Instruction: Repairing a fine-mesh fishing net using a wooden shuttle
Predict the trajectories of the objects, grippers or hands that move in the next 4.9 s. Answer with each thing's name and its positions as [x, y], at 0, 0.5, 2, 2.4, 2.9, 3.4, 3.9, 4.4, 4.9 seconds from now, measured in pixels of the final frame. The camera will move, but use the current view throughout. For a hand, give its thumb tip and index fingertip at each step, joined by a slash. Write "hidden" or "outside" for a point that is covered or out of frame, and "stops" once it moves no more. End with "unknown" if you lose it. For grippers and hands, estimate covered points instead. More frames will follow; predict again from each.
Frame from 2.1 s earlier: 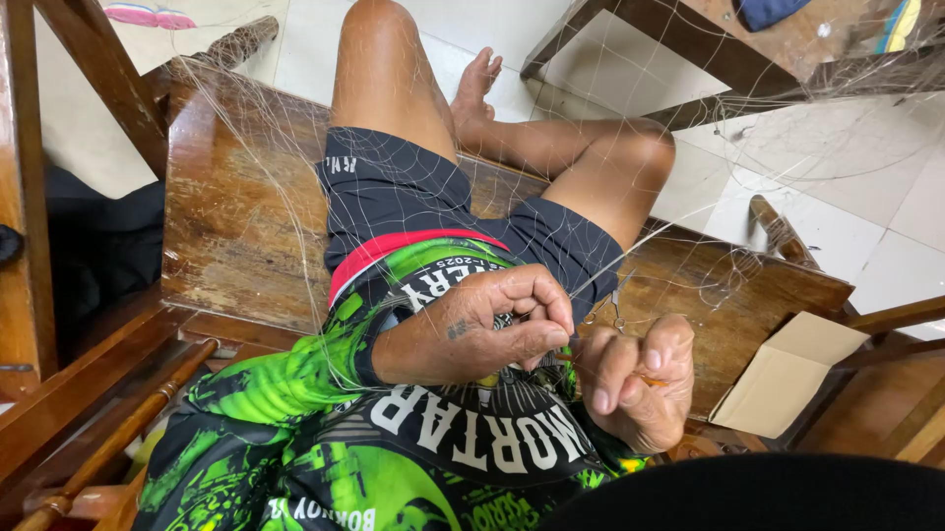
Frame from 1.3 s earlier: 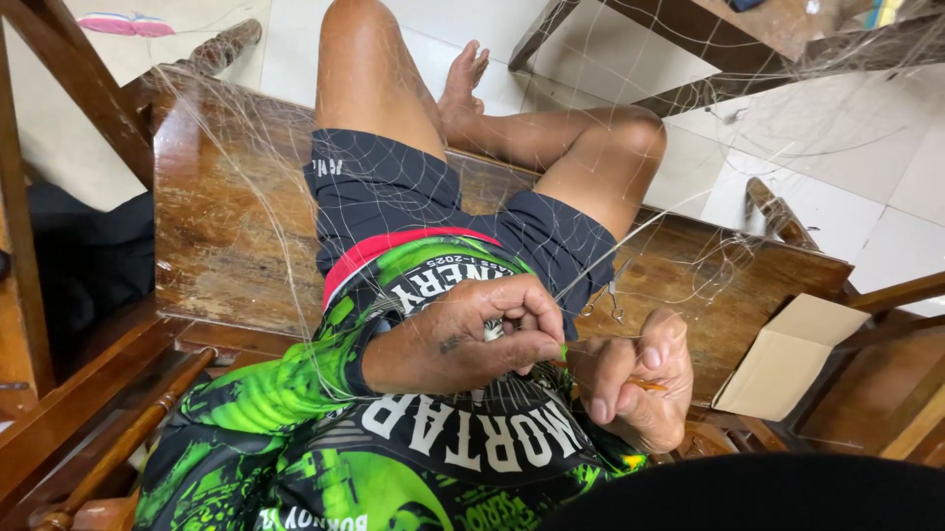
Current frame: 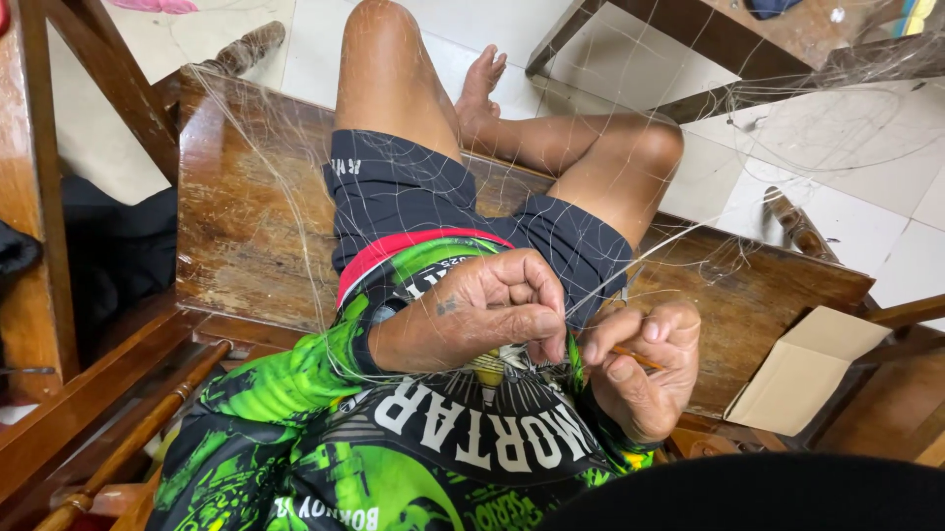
orange-brown wooden netting shuttle: [635, 355] [657, 375] [653, 366] [647, 358] [662, 365] [660, 358] [660, 365] [667, 367] [661, 376]
left hand: [560, 320]/[555, 316] [568, 322]/[563, 317] [575, 343]/[569, 343] [577, 356]/[572, 353] [581, 363]/[575, 362] [578, 356]/[574, 359] [577, 343]/[572, 344] [579, 338]/[580, 333] [582, 336]/[582, 328]
right hand: [618, 363]/[652, 339] [637, 397]/[661, 360] [641, 377]/[640, 364] [641, 373]/[657, 353] [657, 377]/[676, 369] [651, 366]/[676, 359] [644, 382]/[668, 353] [639, 401]/[686, 352] [619, 401]/[685, 371]

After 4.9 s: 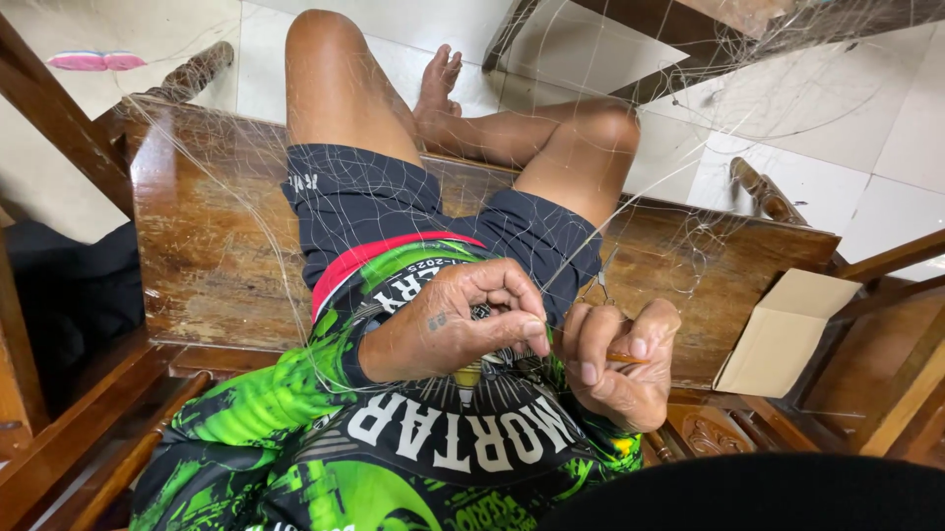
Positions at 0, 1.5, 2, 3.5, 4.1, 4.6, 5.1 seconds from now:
orange-brown wooden netting shuttle: [626, 358] [631, 365] [625, 363] [639, 358] [646, 353] [632, 348] [626, 336]
fine-mesh fishing net: [487, 199] [502, 197] [501, 197] [504, 198] [507, 193] [515, 187] [517, 187]
left hand: [545, 328]/[545, 319] [549, 326]/[544, 325] [543, 318]/[536, 319] [551, 341]/[554, 326] [417, 261]/[433, 239] [579, 346]/[608, 328] [596, 308]/[584, 315]
right hand: [589, 388]/[647, 351] [593, 390]/[640, 350] [584, 382]/[637, 357] [598, 373]/[664, 347] [605, 372]/[673, 343] [597, 362]/[645, 330] [593, 344]/[636, 321]

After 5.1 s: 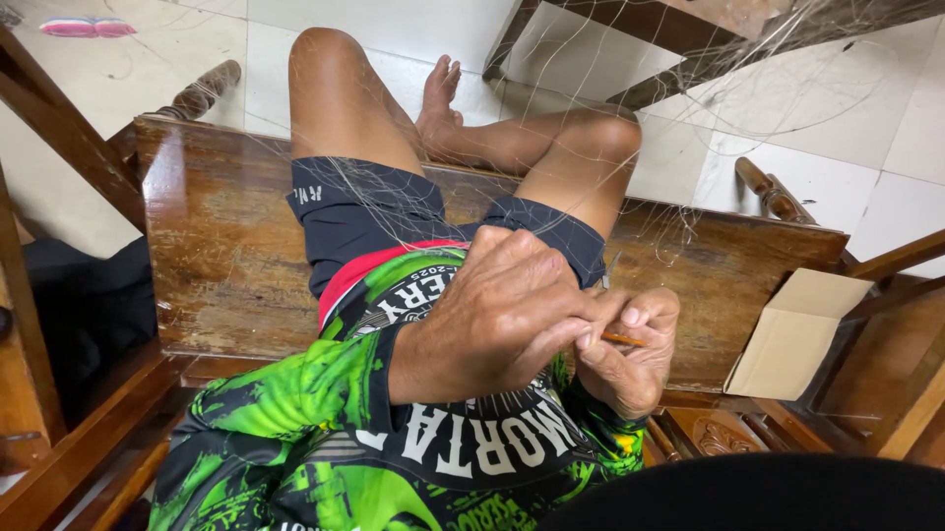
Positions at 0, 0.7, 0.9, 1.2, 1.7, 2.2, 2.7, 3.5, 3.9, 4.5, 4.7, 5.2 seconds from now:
orange-brown wooden netting shuttle: [622, 339] [616, 347] [614, 346] [612, 345] [607, 344] [603, 343] [620, 342] [653, 346] [613, 342] [636, 354] [631, 352] [622, 352]
fine-mesh fishing net: [509, 195] [508, 194] [505, 190] [500, 190] stops
left hand: [588, 311]/[577, 319] [580, 335]/[572, 337] [570, 338]/[561, 337] [562, 319]/[553, 321] [563, 320]/[553, 323] [565, 327]/[570, 322] [557, 304]/[563, 304] [557, 308]/[578, 307] [540, 322]/[584, 331] [541, 292]/[561, 278] [560, 306]/[571, 268] [564, 327]/[583, 312]
right hand: [589, 347]/[632, 323] [583, 348]/[621, 338] [586, 345]/[609, 341] [581, 335]/[589, 331] [580, 336]/[586, 328] [563, 333]/[605, 323] [579, 341]/[619, 330] [626, 350]/[652, 340] [603, 365]/[627, 326] [596, 342]/[649, 344] [589, 344]/[639, 341] [587, 361]/[630, 336]

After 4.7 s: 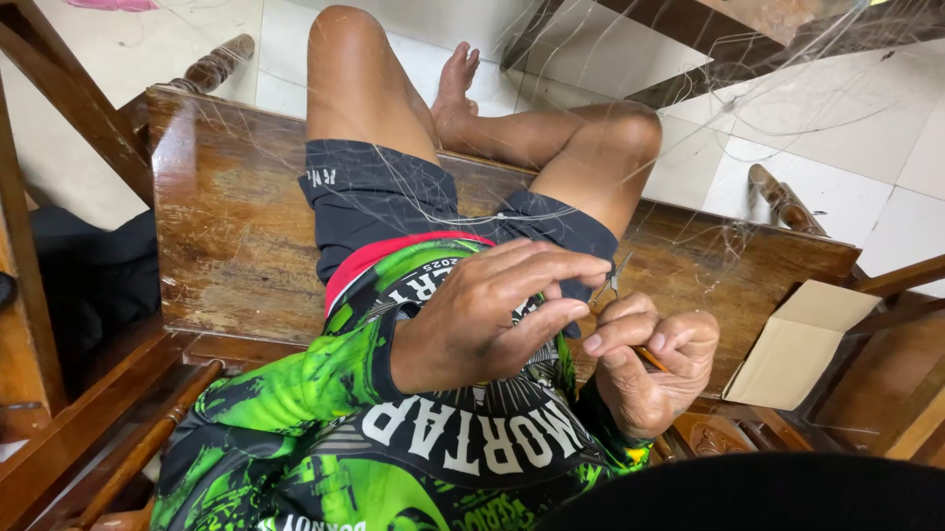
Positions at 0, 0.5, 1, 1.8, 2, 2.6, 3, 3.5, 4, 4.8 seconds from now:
orange-brown wooden netting shuttle: [651, 358] [643, 358] [655, 368] [668, 385] [667, 386] [665, 373] [673, 376] [717, 394] hidden hidden
fine-mesh fishing net: [521, 187] [522, 187] [524, 186] [523, 188] [528, 190] [550, 194] [549, 192] [543, 190] [559, 189] [602, 197]
left hand: [584, 308]/[599, 270] [587, 330]/[606, 315] [586, 309]/[591, 296] [572, 294]/[571, 289] [577, 301]/[575, 292] [584, 340]/[587, 329] [572, 311]/[569, 302] [590, 313]/[591, 299] [625, 318]/[632, 313] [620, 319]/[661, 305]
right hand: [608, 347]/[660, 348] [606, 365]/[651, 343] [608, 346]/[666, 357] [646, 408]/[682, 381] [636, 402]/[680, 383] [629, 348]/[675, 362] [635, 341]/[682, 359] [677, 374]/[719, 381] [758, 394]/[742, 387] [719, 370]/[706, 358]

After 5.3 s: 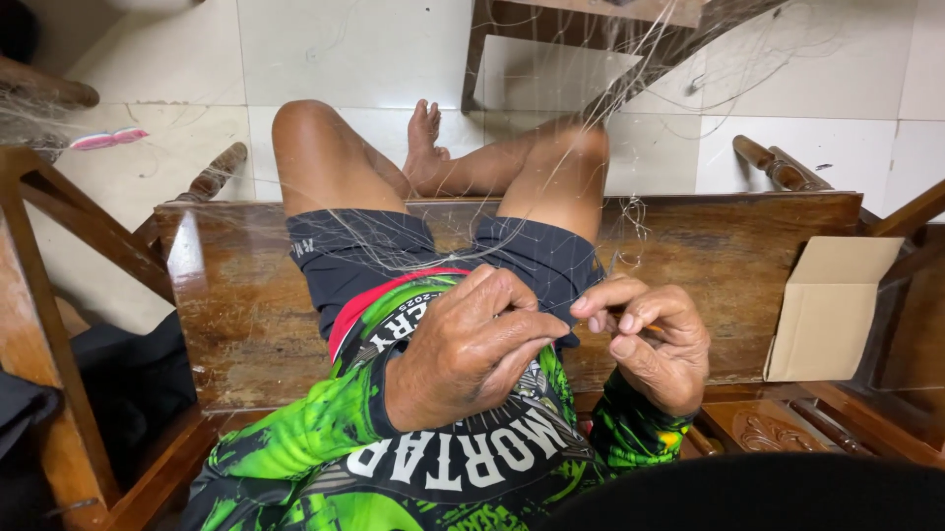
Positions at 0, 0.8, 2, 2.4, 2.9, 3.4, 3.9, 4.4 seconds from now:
orange-brown wooden netting shuttle: [650, 327] hidden [606, 337] [592, 344] [605, 337] [587, 343] [602, 336] [610, 339]
fine-mesh fishing net: [499, 214] [483, 208] [467, 202] [478, 209] stops
left hand: [553, 326]/[559, 322] [531, 332]/[543, 317] [517, 326]/[526, 327] [521, 341]/[518, 339] [505, 313]/[485, 306] [523, 331]/[517, 319] [525, 305]/[544, 249] [521, 299]/[534, 299]
right hand: [617, 343]/[631, 330] [583, 340]/[622, 326] [573, 339]/[608, 329] [547, 339]/[599, 329] [560, 337]/[614, 328] [530, 331]/[590, 334] [559, 341]/[611, 323] [569, 344]/[615, 322]

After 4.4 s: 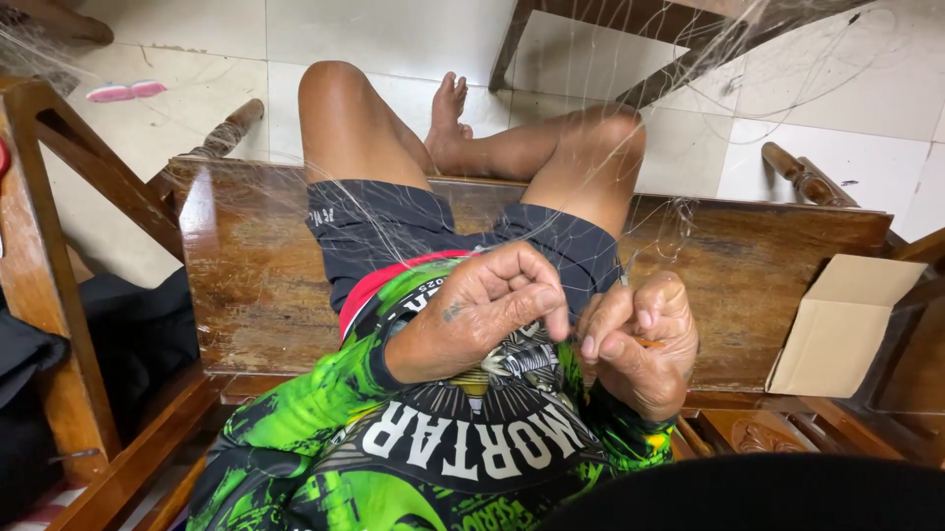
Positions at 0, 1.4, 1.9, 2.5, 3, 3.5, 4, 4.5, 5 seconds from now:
orange-brown wooden netting shuttle: [647, 342] [656, 354] [645, 357] [635, 356] [626, 354] [635, 351] [635, 344] stops
fine-mesh fishing net: [524, 195] [520, 192] [537, 199] [543, 199] [543, 198] [538, 194] stops
left hand: [559, 292]/[571, 293] [528, 260]/[527, 257] [492, 252]/[453, 194] [585, 341]/[597, 324] [565, 341]/[562, 327] [563, 317]/[544, 326] [568, 315]/[550, 325] [580, 346]/[559, 329] [579, 339]/[547, 319]
right hand: [603, 343]/[653, 324] [621, 359]/[666, 342] [604, 363]/[657, 344] [585, 358]/[643, 339] [574, 356]/[630, 340] [597, 341]/[646, 338] [598, 343]/[644, 327] [593, 337]/[638, 322] [590, 343]/[636, 326]

